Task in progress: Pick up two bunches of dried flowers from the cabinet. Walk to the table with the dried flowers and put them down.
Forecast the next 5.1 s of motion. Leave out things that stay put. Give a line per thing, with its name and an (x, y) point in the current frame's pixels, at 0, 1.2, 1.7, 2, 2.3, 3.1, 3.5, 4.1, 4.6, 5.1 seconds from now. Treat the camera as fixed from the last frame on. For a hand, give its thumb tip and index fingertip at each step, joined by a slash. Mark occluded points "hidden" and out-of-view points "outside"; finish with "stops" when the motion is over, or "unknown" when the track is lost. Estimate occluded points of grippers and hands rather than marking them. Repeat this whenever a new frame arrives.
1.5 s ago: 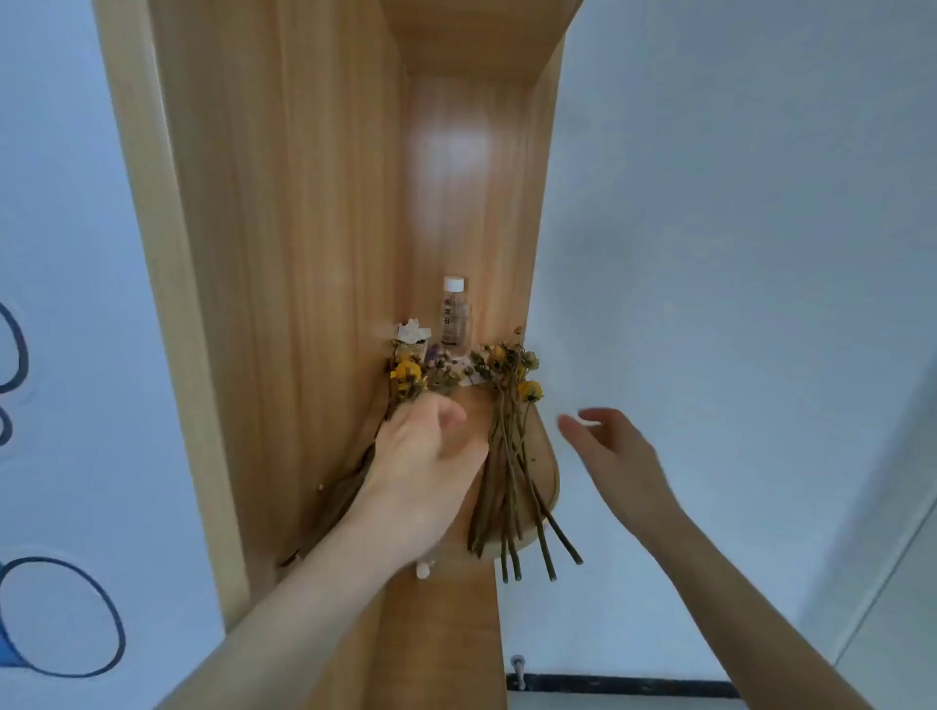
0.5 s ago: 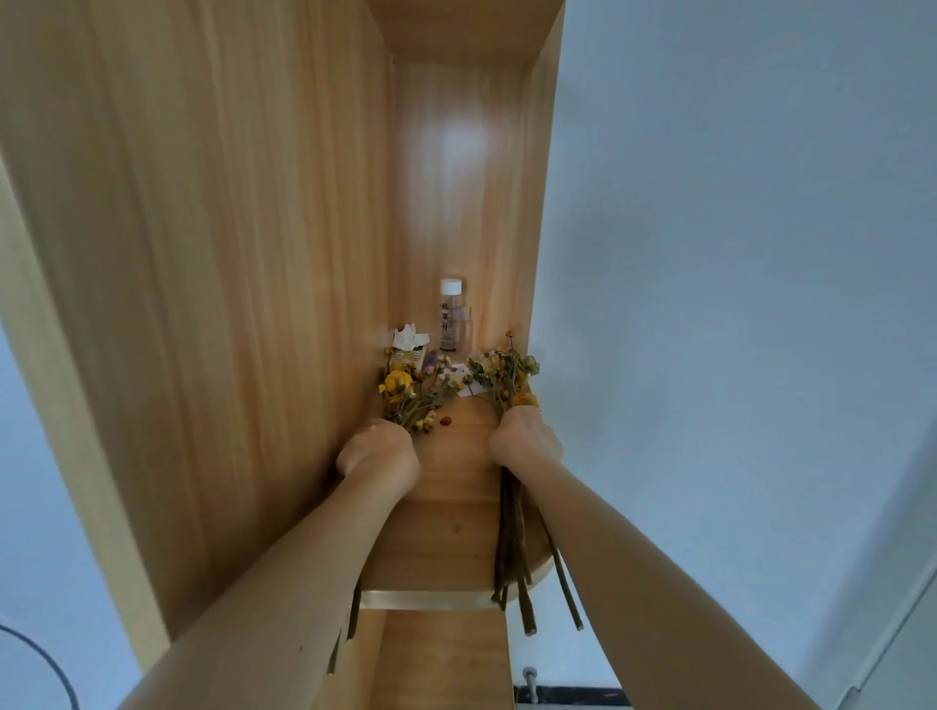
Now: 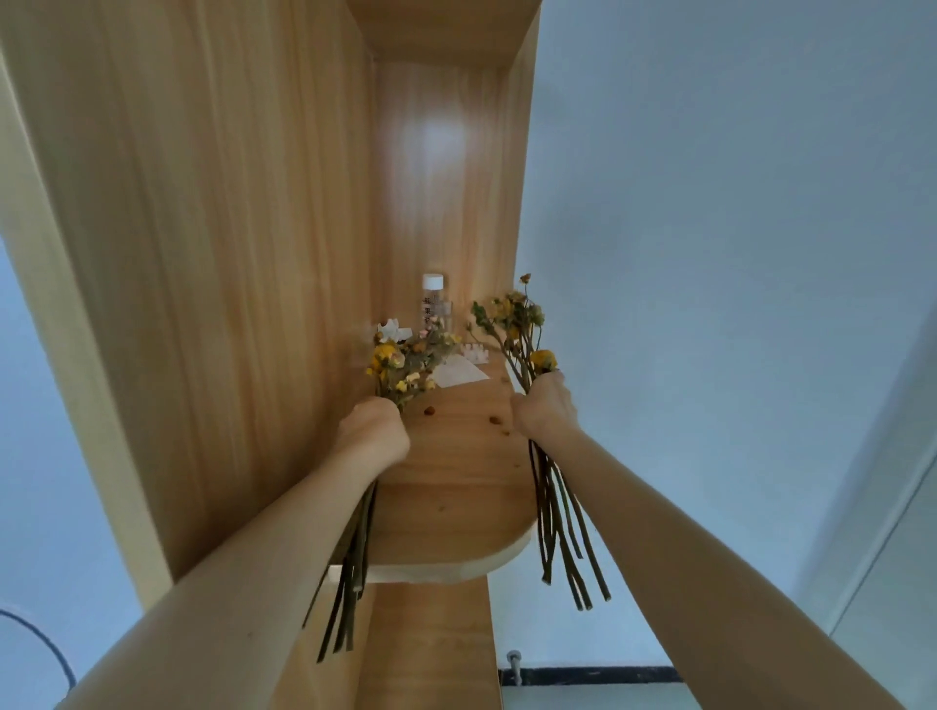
dried flower bunch with yellow and pink blooms: (378, 439) outside outside outside outside hidden hidden hidden hidden hidden
dried flower bunch with yellow blooms: (542, 425) outside outside hidden hidden hidden hidden hidden hidden hidden
left hand: (375, 439)/(376, 434) outside outside outside outside unknown
right hand: (523, 399)/(544, 383) outside outside unknown

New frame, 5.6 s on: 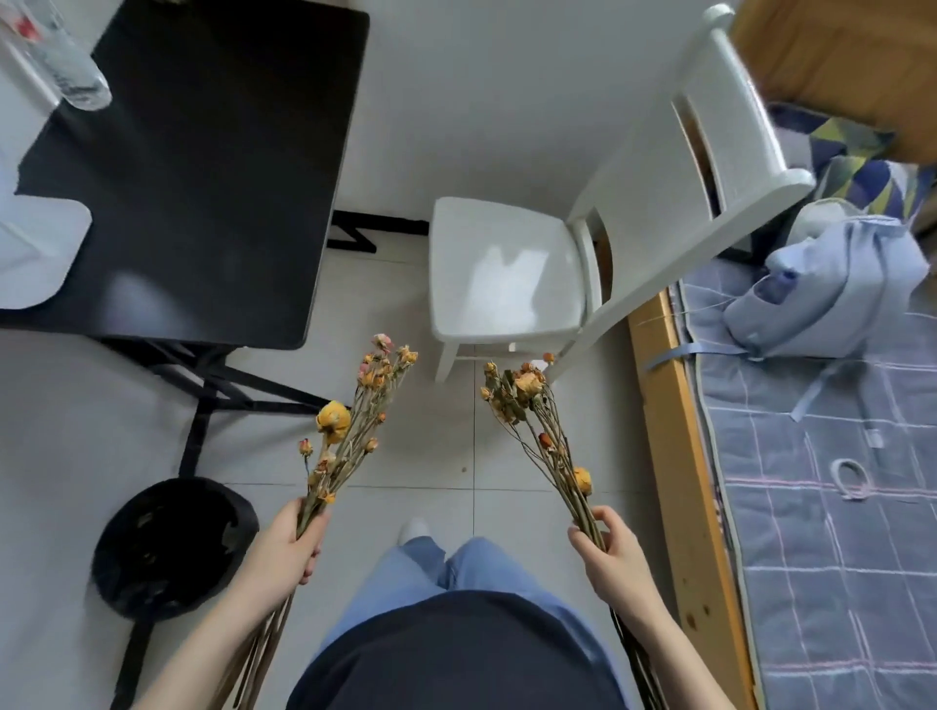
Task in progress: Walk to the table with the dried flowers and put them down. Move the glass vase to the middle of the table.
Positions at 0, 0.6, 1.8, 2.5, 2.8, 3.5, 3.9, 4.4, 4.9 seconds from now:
dried flower bunch with yellow and pink blooms: (315, 505) (319, 308) (187, 72) (211, 16) (215, 33) (231, 53) (233, 52) (234, 51) hidden
dried flower bunch with yellow blooms: (578, 508) (519, 293) (306, 34) outside (227, 1) (240, 21) (247, 22) (251, 24) hidden
left hand: (329, 511)/(326, 526) (331, 311)/(332, 325) (188, 34)/(198, 48) outside (209, 9)/(206, 26) (205, 24)/(237, 70) (208, 34)/(232, 72) outside outside
right hand: (570, 532)/(573, 530) (516, 310)/(515, 302) (287, 37)/(289, 39) outside (216, 9)/(215, 20) (224, 30)/(216, 32) (220, 27)/(221, 32) outside outside

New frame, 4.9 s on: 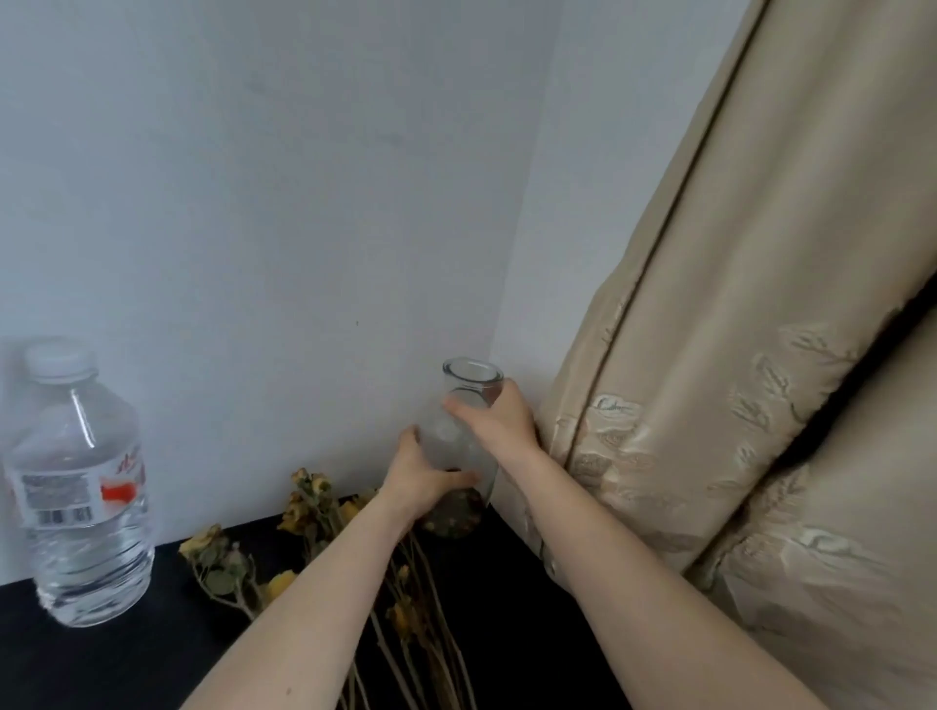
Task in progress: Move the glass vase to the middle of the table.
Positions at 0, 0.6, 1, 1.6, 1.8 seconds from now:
clear glass vase: (458, 447) (457, 391) (292, 373) hidden hidden
left hand: (482, 479)/(414, 427) (491, 425)/(411, 363) (363, 418)/(217, 306) outside outside
right hand: (442, 401)/(479, 387) (438, 331)/(476, 312) (237, 226)/(314, 233) unknown

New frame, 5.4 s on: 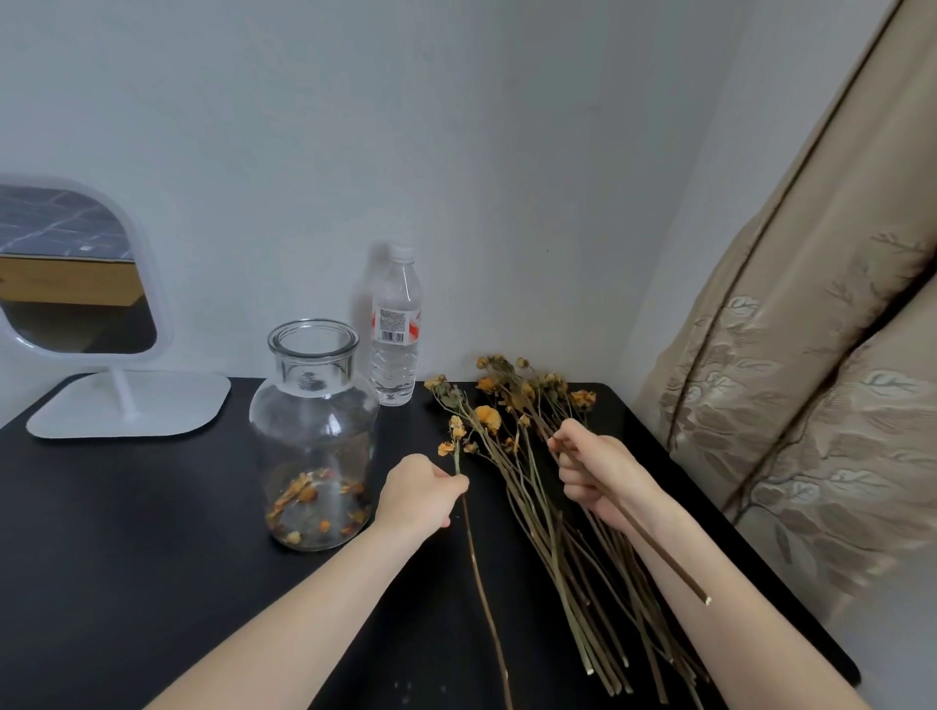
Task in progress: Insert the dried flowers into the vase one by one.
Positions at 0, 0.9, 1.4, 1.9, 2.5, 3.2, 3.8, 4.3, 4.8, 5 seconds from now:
short dried stem with small orange blooms: (473, 556) (390, 301) (235, 118) (273, 237) (314, 356) (331, 361) stops
tall dried stem with orange buds and two leaves: (574, 457) (486, 206) outside (342, 95) (293, 260) (284, 271) stops
thick leafy dried stem with pale yellow bloom: hidden hidden hidden hidden hidden hidden (514, 493) (507, 480) (496, 465) (491, 460)
forked dried twig with one tiny bud: hidden hidden hidden hidden hidden hidden hidden hidden (521, 477) (525, 449)
left hand: (463, 474)/(461, 496) (376, 218)/(385, 240) (193, 15)/(219, 46) (270, 176)/(277, 191) (304, 308)/(306, 306) (503, 496)/(493, 512) (513, 487)/(499, 499) (505, 457)/(498, 479) (489, 419)/(484, 449) (483, 415)/(485, 440)
right hand: (554, 437)/(548, 450) (486, 234)/(470, 245) (383, 48)/(359, 44) (337, 155)/(318, 164) (311, 309)/(314, 318) (525, 422)/(524, 424) (522, 479)/(538, 486) (526, 474)/(535, 480) (510, 475)/(521, 490) (515, 443)/(515, 459)

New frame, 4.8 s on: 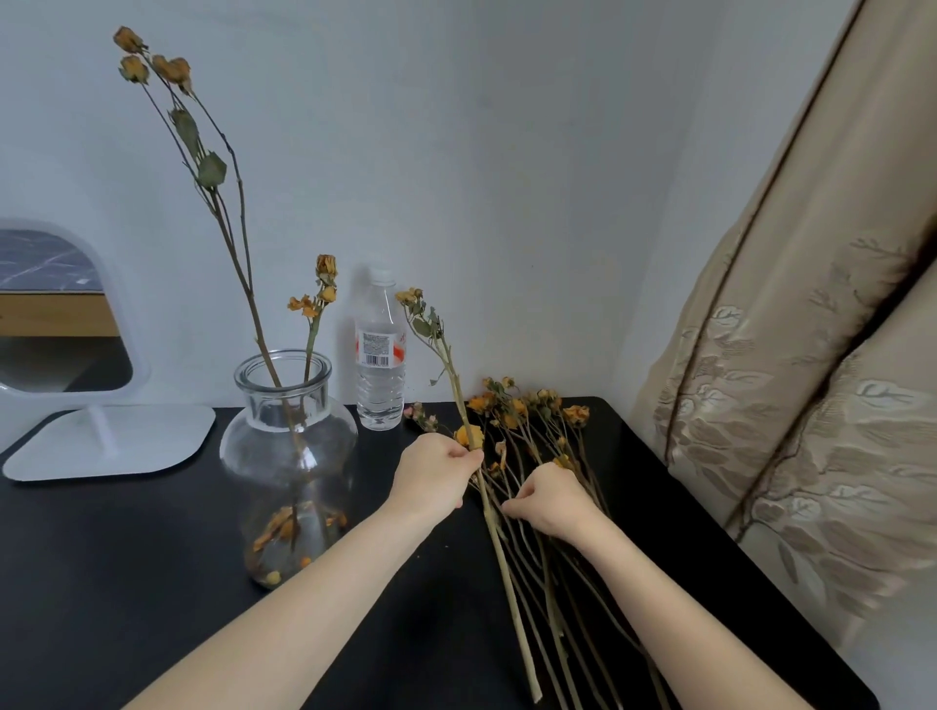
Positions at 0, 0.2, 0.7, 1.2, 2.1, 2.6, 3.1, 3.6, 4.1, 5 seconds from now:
thick leafy dried stem with pale yellow bloom: (483, 490) (477, 486) (474, 484) (480, 504) (476, 471) (341, 164) outside (218, 194) (274, 324) (262, 292)
forked dried twig with one tiny bud: (512, 501) (514, 472) (535, 425) (553, 452) (537, 414) (487, 177) (359, 104) (327, 263) (321, 349) (289, 399)
left hand: (474, 443)/(471, 474) (468, 439)/(472, 465) (467, 436)/(477, 457) (474, 453)/(483, 473) (473, 431)/(482, 452) (353, 211)/(371, 234) outside/(175, 33) (232, 225)/(247, 240) (289, 351)/(294, 359) (497, 530)/(483, 549)
right hand: (501, 500)/(512, 515) (504, 466)/(505, 483) (533, 414)/(522, 427) (558, 436)/(542, 450) (543, 400)/(525, 415) (489, 173)/(463, 182) (348, 103)/(320, 111) (312, 263)/(298, 270) (312, 347)/(302, 349) (552, 479)/(544, 471)

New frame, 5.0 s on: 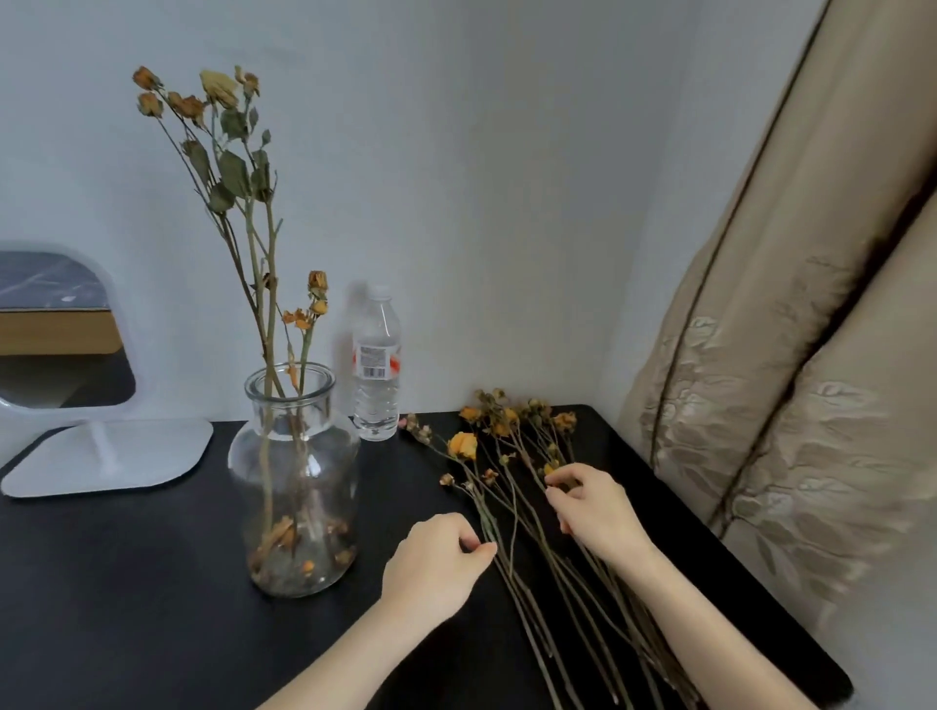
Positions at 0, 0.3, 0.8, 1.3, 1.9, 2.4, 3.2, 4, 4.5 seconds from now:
dried stem with single orange rosebud: hidden hidden hidden (525, 506) (540, 516) (531, 509) (370, 281) (198, 9) (287, 236)
branched leafy dried stem with yellow buds: hidden hidden hidden (551, 496) (562, 495) (580, 454) (538, 198) (369, 69) (327, 225)
left hand: (497, 533)/(484, 551) (511, 521)/(487, 549) (510, 520)/(491, 538) (524, 490)/(520, 505) (542, 491)/(525, 501) (524, 461)/(519, 479) (370, 286)/(377, 309) (194, 60)/(208, 72) (280, 264)/(283, 274)
right hand: (547, 483)/(540, 476) (524, 503)/(534, 502) (510, 503)/(525, 512) (545, 485)/(559, 482) (551, 481)/(553, 489) (563, 424)/(559, 427) (530, 217)/(513, 225) (356, 114)/(348, 114) (322, 262)/(317, 261)

